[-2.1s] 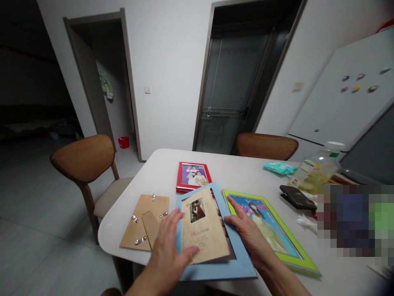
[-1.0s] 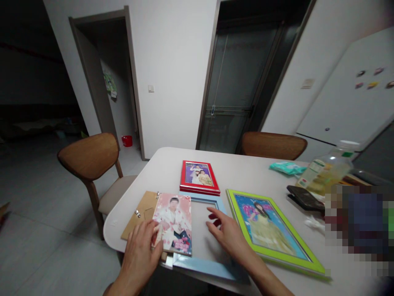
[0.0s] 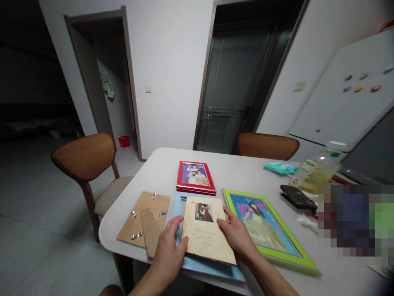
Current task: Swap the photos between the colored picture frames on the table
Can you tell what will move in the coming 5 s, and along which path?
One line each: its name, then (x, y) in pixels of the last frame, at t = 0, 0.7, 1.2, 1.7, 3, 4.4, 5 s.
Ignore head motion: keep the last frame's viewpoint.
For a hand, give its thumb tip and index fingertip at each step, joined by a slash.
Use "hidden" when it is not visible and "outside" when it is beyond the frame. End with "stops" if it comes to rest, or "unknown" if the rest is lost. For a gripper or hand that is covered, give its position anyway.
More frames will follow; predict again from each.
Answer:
pink wedding photo with beige back: (205, 228) (200, 224) (198, 225) (199, 222) (197, 218) stops
left hand: (184, 237)/(183, 218) (193, 248)/(194, 234) (193, 249)/(194, 235) (192, 247)/(193, 233) (191, 241)/(195, 237) (193, 244)/(195, 248) (188, 244)/(196, 250)
right hand: (218, 219)/(214, 206) (211, 220)/(212, 206) (209, 252)/(203, 227) (212, 253)/(206, 241) (222, 245)/(213, 238) (216, 249)/(210, 248) (213, 245)/(210, 251)

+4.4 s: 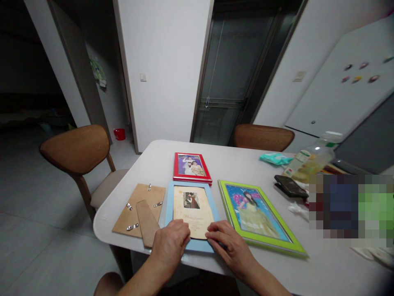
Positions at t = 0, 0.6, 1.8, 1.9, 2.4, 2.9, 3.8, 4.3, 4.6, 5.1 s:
brown backing board with stand: (140, 210) (140, 210) (149, 204) (166, 207) (191, 214) stops
left hand: (189, 235)/(190, 238) (184, 235)/(191, 240) (139, 238)/(139, 214) (160, 240)/(158, 213) (182, 236)/(185, 227) (182, 232)/(183, 228) (183, 252)/(182, 237) stops
right hand: (211, 239)/(205, 238) (208, 235)/(205, 241) (165, 231)/(156, 213) (186, 230)/(175, 215) (202, 232)/(196, 221) (197, 225)/(193, 214) (195, 251)/(186, 233) (206, 209)/(202, 205) (205, 209)/(204, 212) (177, 211)/(176, 214)

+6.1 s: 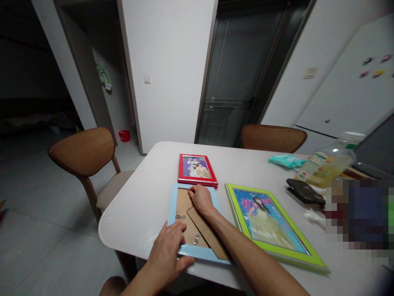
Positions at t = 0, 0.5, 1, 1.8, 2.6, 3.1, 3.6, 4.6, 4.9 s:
light blue picture frame: (196, 220) (198, 221) (252, 211) (270, 217) (276, 222) stops
pink wedding photo with beige back: hidden hidden (257, 210) (270, 217) (276, 222) stops
brown backing board with stand: (196, 218) (197, 218) (222, 203) hidden hidden hidden hidden hidden hidden
large red picture frame: (197, 168) (197, 168) (197, 168) (197, 168) (200, 189) (208, 202) (196, 226) stops
purple wedding photo with beige back: (197, 168) (197, 168) (197, 168) (197, 168) (200, 188) hidden hidden hidden hidden
brown backing board with stand: hidden hidden hidden hidden hidden (207, 204) (196, 224) stops
left hand: (189, 261)/(188, 244) (189, 260)/(185, 247) (251, 241)/(230, 212) (237, 224)/(226, 204) (186, 201)/(183, 195) (205, 236)/(207, 216) (218, 270)/(219, 264) (188, 268)/(186, 257) (190, 269)/(187, 258)
right hand: (190, 191)/(189, 194) (211, 185)/(209, 185) (260, 205)/(259, 196) (264, 198)/(260, 188) (194, 211)/(190, 196) (235, 199)/(228, 184) (219, 227)/(214, 212) (196, 249)/(190, 249) (189, 234)/(183, 234)

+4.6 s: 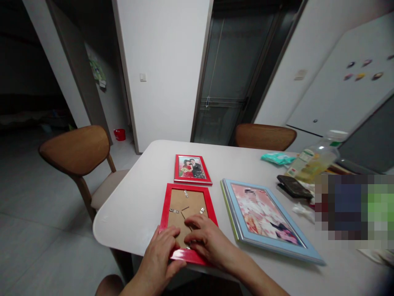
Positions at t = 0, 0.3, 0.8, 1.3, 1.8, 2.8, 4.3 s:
purple wedding photo with beige back: hidden hidden hidden hidden hidden (195, 216) (163, 216)
brown backing board with stand: (189, 216) (190, 216) (189, 219) (190, 218) (191, 219) (142, 213) (134, 214)
left hand: (183, 262)/(181, 252) (184, 262)/(181, 253) (184, 263)/(181, 251) (185, 262)/(182, 250) (176, 237)/(170, 213) (131, 212)/(130, 201) (166, 246)/(169, 217)
right hand: (191, 243)/(184, 244) (184, 229)/(178, 229) (177, 202)/(177, 202) (188, 203)/(187, 197) (199, 222)/(194, 209) (214, 208)/(216, 189) (178, 212)/(176, 200)

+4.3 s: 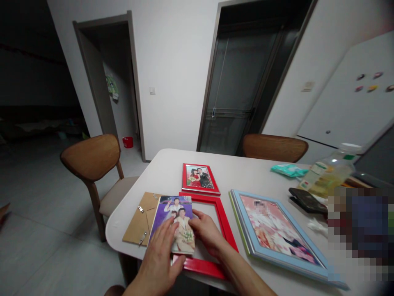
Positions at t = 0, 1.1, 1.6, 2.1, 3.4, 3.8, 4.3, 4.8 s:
large red picture frame: (207, 233) (207, 233) (207, 233) (207, 233) (207, 233) (201, 226) stops
purple wedding photo with beige back: (174, 223) (206, 226) (205, 224) (203, 228) hidden hidden hidden hidden
brown backing board with stand: (144, 218) (144, 218) (144, 218) (144, 218) (203, 227) (201, 223) stops
left hand: (176, 254)/(179, 225) (191, 255)/(196, 235) (190, 256)/(197, 241) (187, 254)/(193, 236) (195, 260)/(195, 237) (195, 260)/(192, 240) (196, 269)/(194, 252) (195, 269)/(194, 252)
right hand: (187, 220)/(185, 209) (217, 215)/(209, 206) (218, 214)/(209, 204) (213, 214)/(215, 208) (220, 250)/(212, 233) (212, 245)/(205, 232) (207, 258)/(198, 251) (213, 223)/(213, 226)

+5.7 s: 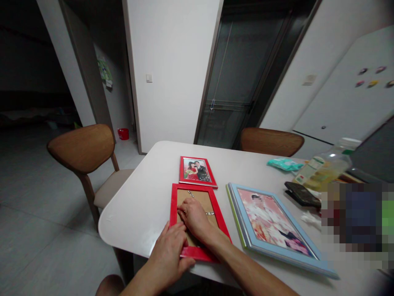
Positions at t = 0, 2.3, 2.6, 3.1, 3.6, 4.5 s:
large red picture frame: (198, 220) (279, 220) stops
small red frame with couple photo: (198, 170) (198, 170) (198, 171) (195, 218) (185, 202) (189, 219)
left hand: (191, 262)/(191, 246) (219, 205)/(214, 188) (204, 193)/(202, 182) (205, 281)/(204, 246) (188, 235)/(179, 210) (174, 252)/(172, 225)
right hand: (180, 210)/(179, 216) (290, 207)/(285, 203) (221, 221)/(215, 206) (218, 219)/(219, 204) (209, 212)/(206, 199) (191, 241)/(182, 234)

